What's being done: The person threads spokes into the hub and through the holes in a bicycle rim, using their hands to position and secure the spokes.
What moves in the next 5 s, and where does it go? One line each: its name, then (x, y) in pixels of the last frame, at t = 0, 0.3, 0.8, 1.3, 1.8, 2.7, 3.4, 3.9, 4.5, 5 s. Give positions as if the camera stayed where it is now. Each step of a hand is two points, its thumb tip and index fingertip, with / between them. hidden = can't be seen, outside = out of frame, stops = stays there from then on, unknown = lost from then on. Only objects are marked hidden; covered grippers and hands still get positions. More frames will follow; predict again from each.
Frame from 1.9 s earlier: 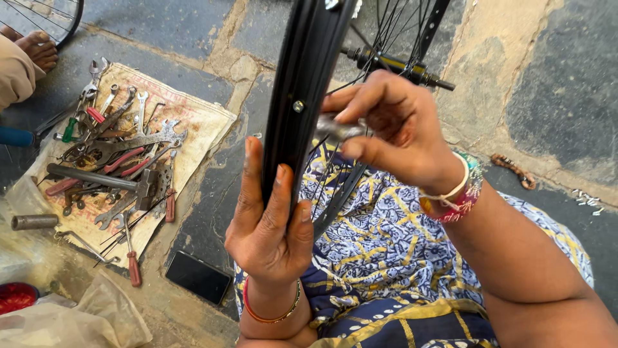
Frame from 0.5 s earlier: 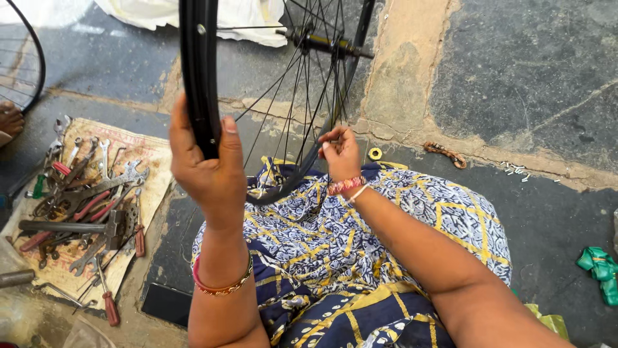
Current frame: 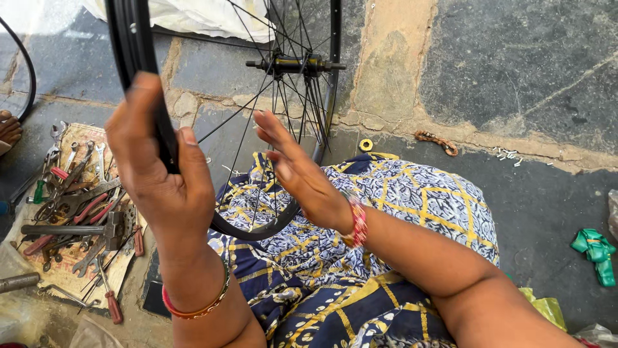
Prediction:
black spoked bicycle wheel: (261, 82) (259, 82) (264, 88) (247, 85) (257, 87) (273, 83) (267, 98) (244, 89) (243, 100) (212, 128)
left hand: (183, 130)/(151, 92) (227, 139)/(211, 116) (225, 135)/(210, 127) (194, 120)/(180, 115) (224, 128)/(206, 120) (226, 111)/(212, 109) (227, 103)/(210, 97) (217, 148)/(201, 121) (205, 178)/(216, 136) (199, 189)/(204, 141)
right hand: (280, 165)/(268, 113) (249, 140)/(238, 88) (302, 166)/(288, 150) (321, 170)/(309, 153) (311, 155)/(312, 152) (310, 123)/(317, 110) (301, 240)/(286, 232) (273, 110)/(264, 110) (252, 125)/(246, 124) (270, 190)/(263, 174)

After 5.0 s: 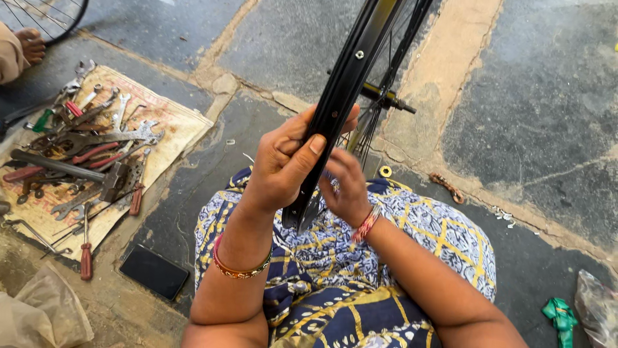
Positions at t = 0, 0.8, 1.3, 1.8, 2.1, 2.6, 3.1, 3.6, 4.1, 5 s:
black spoked bicycle wheel: (357, 92) (362, 101) (348, 96) (335, 92) (327, 89) (358, 91) (353, 70) (353, 78) (353, 74) (356, 68)
left hand: (322, 139)/(338, 101) (316, 142)/(327, 113) unknown
right hand: (320, 174)/(325, 157) (358, 154)/(360, 140) (487, 207)/(488, 206) (477, 213)/(482, 215) (497, 196)/(498, 191) (366, 158)/(347, 143) (333, 137)/(320, 124) (311, 156)/(311, 144) (314, 151)/(316, 142) (332, 143)/(312, 127)

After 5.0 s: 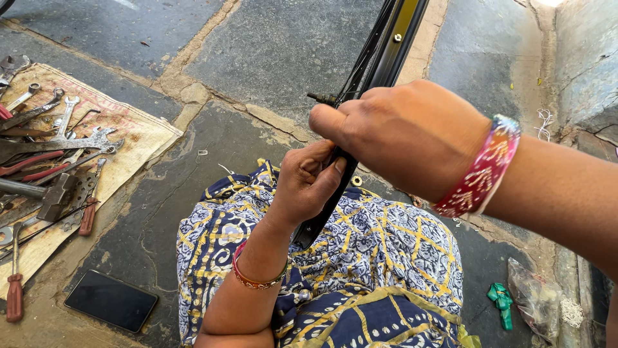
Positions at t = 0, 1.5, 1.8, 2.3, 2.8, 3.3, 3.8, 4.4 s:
black spoked bicycle wheel: (372, 82) (311, 124) (313, 115) (319, 115) (348, 98) (348, 99) (352, 101) (351, 108)
left hand: (341, 163)/(351, 147) (353, 148)/(357, 138) (339, 156)/(343, 143) (307, 153)/(312, 151) (323, 165)/(320, 155) (315, 169)/(327, 156) (320, 174)/(320, 161) (296, 203)/(285, 154)
right hand: (356, 142)/(341, 127) (352, 141)/(351, 130) (342, 140)/(340, 129) (350, 136)/(343, 123) (320, 160)/(322, 153) (317, 166)/(314, 158) (317, 163)/(329, 154) (322, 163)/(336, 164)

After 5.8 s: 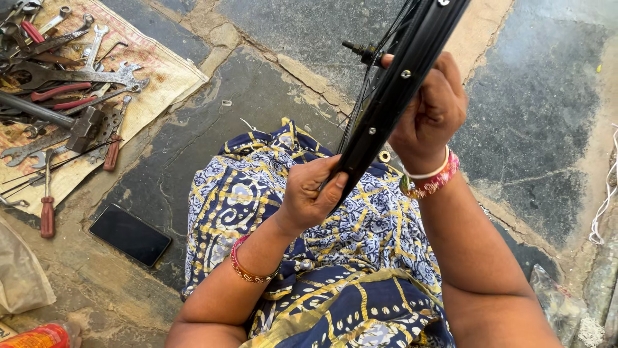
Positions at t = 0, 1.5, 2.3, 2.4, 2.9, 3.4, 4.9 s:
black spoked bicycle wheel: (396, 77) hidden (425, 79) (424, 65) (422, 62) (419, 73) (400, 86)
right hand: (405, 69)/(391, 63) (445, 208)/(450, 210) (429, 149)/(419, 122) (407, 137)/(394, 98) (406, 129)/(359, 90) (369, 149)/(365, 131) (406, 139)/(405, 113)

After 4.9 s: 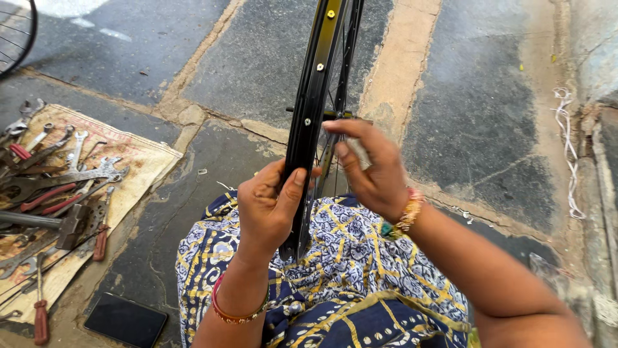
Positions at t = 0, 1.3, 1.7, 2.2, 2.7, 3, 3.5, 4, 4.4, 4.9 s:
black spoked bicycle wheel: (317, 111) (317, 117) (319, 117) (322, 119) (325, 118) (325, 118) (320, 118) (327, 117) (325, 120) (306, 121)
left hand: (301, 172)/(310, 164) (295, 193)/(295, 181) (296, 194)/(290, 181) (296, 197)/(298, 181) (295, 199)/(303, 187) (297, 198)/(297, 181) (292, 197)/(296, 185) (300, 196)/(294, 185) (300, 201)/(299, 189) (280, 205)/(255, 180)
right hand: (332, 151)/(324, 131) (304, 173)/(304, 169) (306, 174)/(304, 170) (301, 186)/(299, 180) (309, 186)/(310, 170) (302, 189)/(302, 179) (299, 190)/(292, 176) (299, 186)/(307, 176) (301, 193)/(302, 183) (302, 183)/(307, 172)

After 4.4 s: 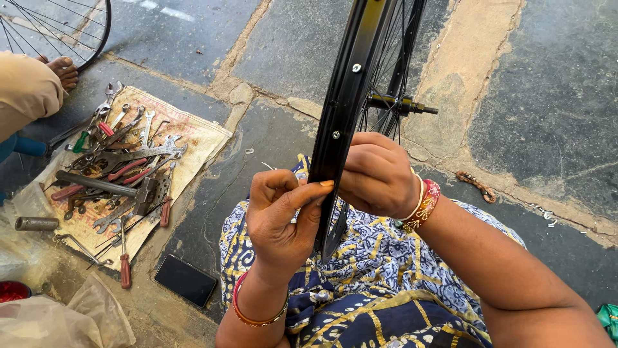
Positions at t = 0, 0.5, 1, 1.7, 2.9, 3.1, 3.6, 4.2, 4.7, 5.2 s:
black spoked bicycle wheel: (358, 102) (343, 99) (336, 116) (325, 105) (342, 94) (342, 95) (342, 94) (350, 95) (347, 100) (344, 97)
small round metal spoke key: (411, 166) (411, 166) (399, 179) hidden (324, 167) (321, 167) (321, 169) (342, 172) (333, 169) (323, 170)
left hand: (325, 192)/(322, 180) (309, 191)/(282, 166) (294, 155)/(253, 138) (282, 179)/(257, 162) (309, 184)/(296, 158) (308, 186)/(293, 159) (306, 186)/(293, 157) (318, 193)/(309, 164) (313, 192)/(305, 162) (309, 189)/(297, 157)
right hand: (329, 182)/(329, 172) (338, 167)/(342, 156) (405, 175)/(415, 175) (405, 178)/(411, 165) (333, 168)/(309, 148) (327, 173)/(305, 147) (308, 178)/(303, 141) (330, 163)/(331, 147) (315, 175)/(320, 131) (315, 191)/(315, 148)

